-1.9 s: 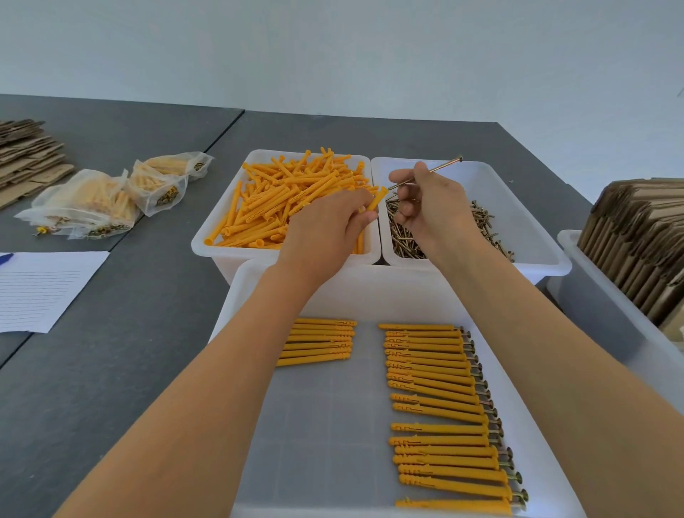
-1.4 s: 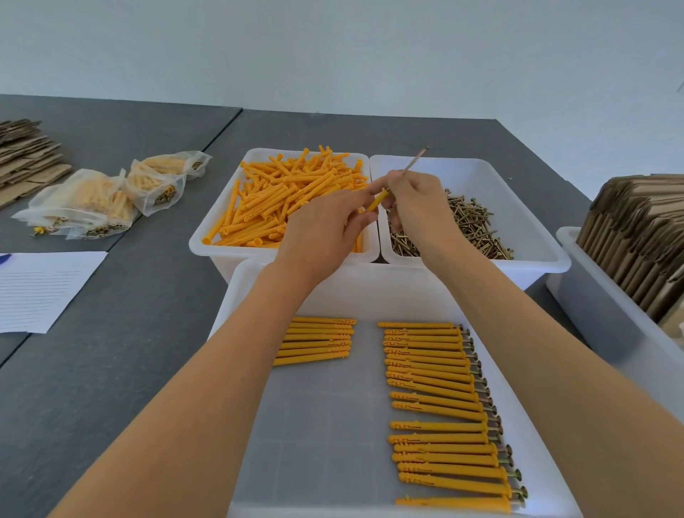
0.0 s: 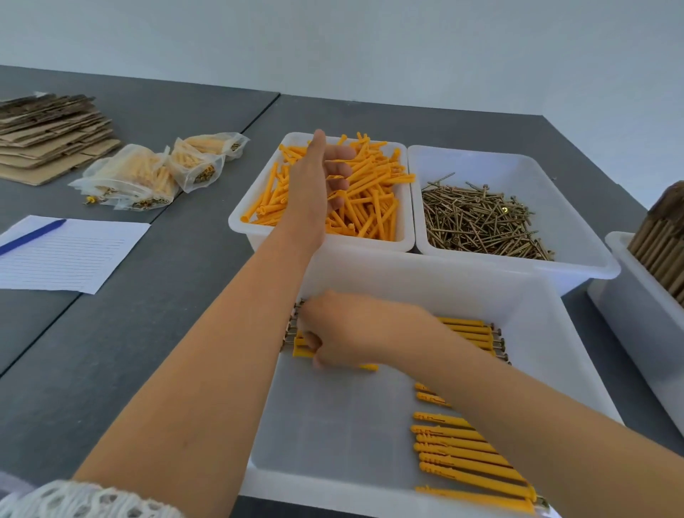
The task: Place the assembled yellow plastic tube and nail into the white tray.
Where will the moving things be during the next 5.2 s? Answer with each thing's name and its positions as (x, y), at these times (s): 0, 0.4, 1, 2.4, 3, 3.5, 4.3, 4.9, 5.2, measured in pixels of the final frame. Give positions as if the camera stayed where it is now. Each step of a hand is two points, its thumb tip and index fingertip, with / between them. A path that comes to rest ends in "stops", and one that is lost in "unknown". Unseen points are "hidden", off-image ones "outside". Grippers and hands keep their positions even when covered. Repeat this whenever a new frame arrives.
yellow plastic tube: (336, 360) (302, 350) (338, 349) stops
yellow plastic tube: hidden hidden hidden (386, 199) (386, 197) (390, 192) (371, 285) (294, 358) (299, 356)
metal nail: hidden hidden hidden (453, 166) (439, 167) (423, 182) (343, 283) (282, 360) (284, 358)
left hand: (321, 135)/(357, 157) (328, 138)/(361, 158) (358, 183)/(370, 177) (386, 198)/(396, 192) (382, 197)/(391, 192) (386, 195)/(392, 192) (340, 154)/(365, 167) (341, 156)/(364, 166) (340, 160)/(364, 168)
right hand: (318, 349)/(323, 343) (308, 337)/(301, 327) (429, 174)/(434, 200) (468, 146)/(455, 164) (451, 148)/(442, 165) (390, 190)/(404, 180) (351, 259)/(354, 268) (303, 334)/(298, 335) (304, 339)/(309, 330)

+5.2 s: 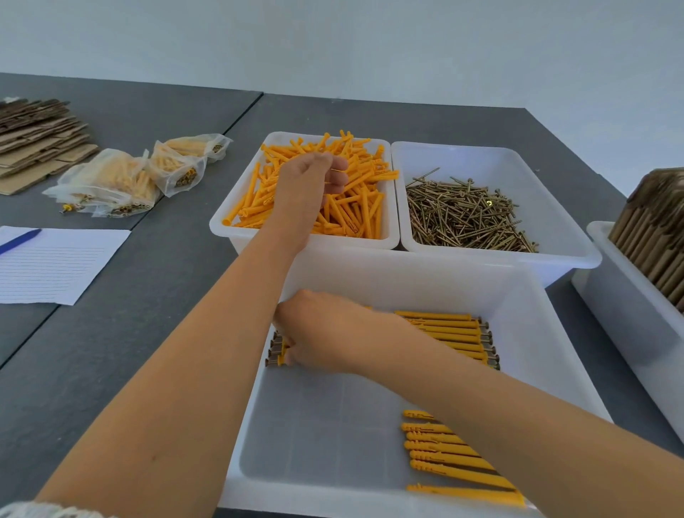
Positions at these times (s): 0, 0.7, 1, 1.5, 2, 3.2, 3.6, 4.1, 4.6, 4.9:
yellow plastic tube: (289, 359) (321, 357) stops
yellow plastic tube: hidden hidden hidden (342, 197) (373, 189) (364, 181) (317, 396) (291, 373) (288, 370) (320, 369)
metal nail: hidden hidden hidden hidden (432, 144) (369, 136) (260, 384) (270, 375) stops
left hand: (322, 159)/(346, 167) (337, 188)/(343, 174) (349, 204)/(356, 196) (350, 198)/(346, 196) (384, 188)/(379, 193) (340, 126)/(372, 145) (321, 149)/(340, 153) (321, 151)/(339, 152) (325, 164)/(347, 169) (354, 199)/(356, 193)
right hand: (292, 341)/(296, 333) (430, 229)/(436, 232) (432, 235)/(436, 230) (443, 216)/(448, 223) (439, 149)/(440, 149) (358, 186)/(367, 201) (320, 387)/(328, 381) (311, 348)/(315, 361) (312, 350)/(319, 359) (366, 201)/(372, 228)

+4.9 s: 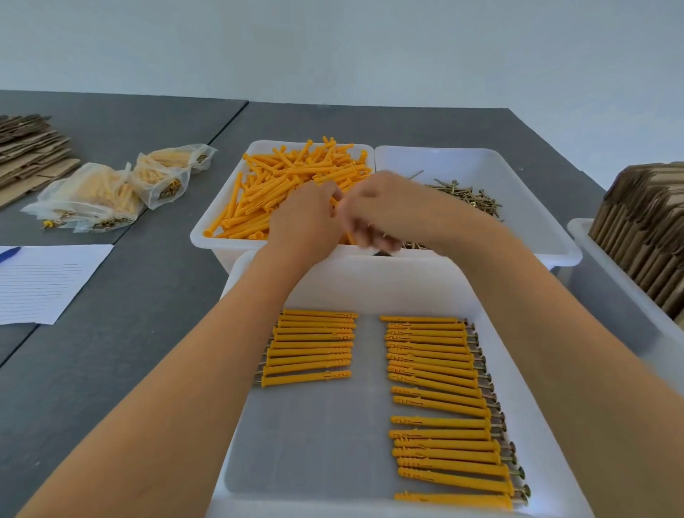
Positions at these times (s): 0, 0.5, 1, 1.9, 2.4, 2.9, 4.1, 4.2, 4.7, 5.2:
yellow plastic tube: hidden hidden (334, 202) (357, 201) (361, 205) (344, 187) (281, 391) (280, 390) (266, 396) (267, 392)
metal nail: hidden hidden (431, 205) (416, 169) (386, 181) (346, 144) (255, 392) stops
left hand: (336, 206)/(339, 200) (358, 221)/(363, 212) (345, 198)/(347, 195) (354, 205)/(363, 193) (361, 208)/(366, 198) (344, 174)/(347, 173) (290, 155)/(323, 169) (290, 156)/(323, 170) (297, 158)/(326, 171) (299, 159)/(327, 171)
right hand: (344, 207)/(351, 234) (407, 237)/(413, 238) (431, 193)/(425, 204) (462, 140)/(437, 153) (389, 161)/(377, 175) (347, 190)/(342, 194) (295, 377)/(295, 367) (290, 374)/(284, 366) (268, 359)/(260, 361) (273, 352)/(270, 355)

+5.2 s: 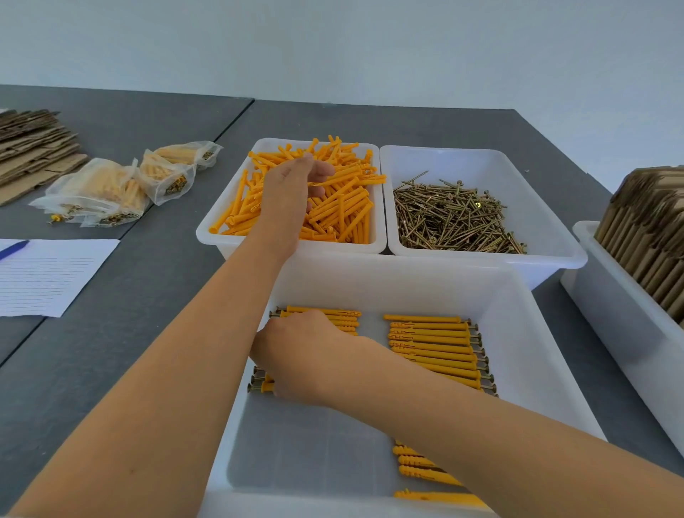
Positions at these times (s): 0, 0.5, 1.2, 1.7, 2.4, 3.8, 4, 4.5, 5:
yellow plastic tube: (269, 388) (307, 382) stops
yellow plastic tube: hidden hidden (346, 207) (354, 202) (359, 201) (336, 308) (319, 400) (262, 406) (304, 391)
metal nail: hidden hidden (418, 228) (436, 179) (414, 176) hidden (256, 384) (247, 407) (251, 405)
left hand: (305, 157)/(332, 170) (319, 180)/(336, 182) (336, 209)/(352, 208) (350, 200)/(358, 197) (355, 204)/(362, 199) (308, 154)/(340, 169) (290, 150)/(334, 168) (303, 160)/(334, 175) (352, 206)/(359, 205)
right hand: (277, 349)/(273, 351) (298, 251)/(336, 265) (426, 230)/(435, 232) (450, 155)/(438, 174) (453, 146)/(436, 166) (316, 281)/(325, 292) (292, 386)/(306, 385) (253, 383)/(257, 367) (391, 192)/(404, 211)

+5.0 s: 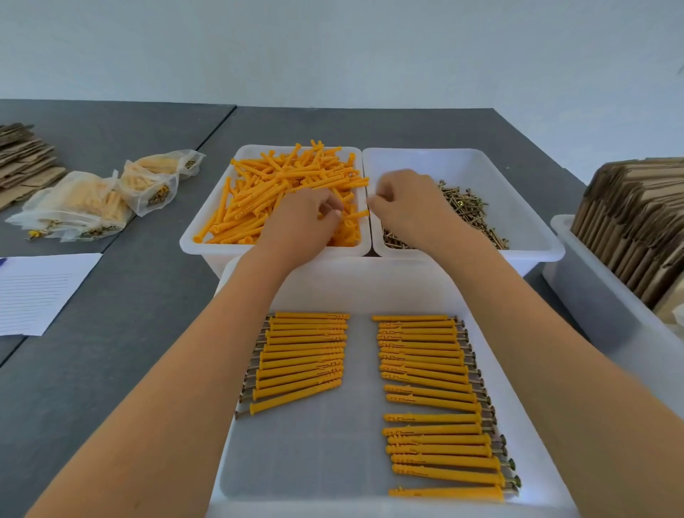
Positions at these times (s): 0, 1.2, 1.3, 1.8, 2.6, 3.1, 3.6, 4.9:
yellow plastic tube: hidden (344, 206) (344, 205) (344, 207) (349, 207) (349, 206) (355, 186) hidden
metal nail: hidden hidden (405, 228) (411, 172) (413, 178) (388, 181) (383, 158) hidden
left hand: (336, 210)/(343, 208) (341, 208)/(348, 217) (340, 207)/(349, 215) (342, 207)/(348, 212) (346, 209)/(355, 212) (346, 207)/(349, 220) (348, 199)/(354, 210) (296, 170)/(325, 191)
right hand: (373, 195)/(387, 212) (407, 237)/(419, 237) (407, 228)/(419, 235) (421, 178)/(413, 189) (415, 179)/(394, 182) (378, 182)/(367, 189) (370, 173)/(370, 184) unknown

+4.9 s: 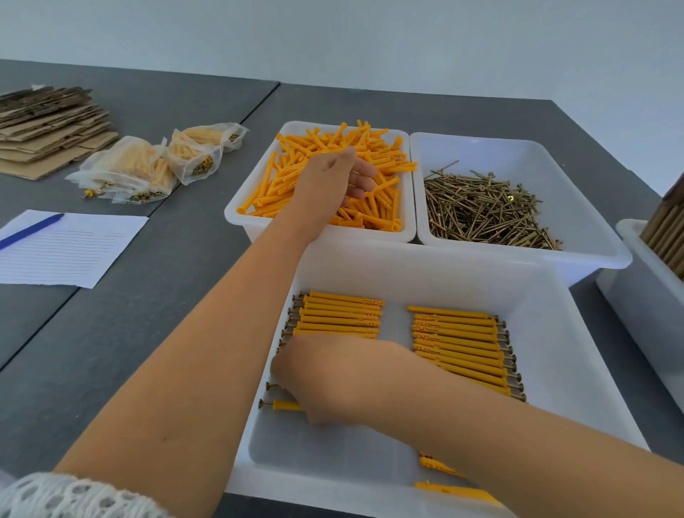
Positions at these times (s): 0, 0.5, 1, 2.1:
left hand: (346, 147)/(372, 173) (353, 154)/(376, 178) (359, 177)/(372, 188) (374, 198)/(385, 200)

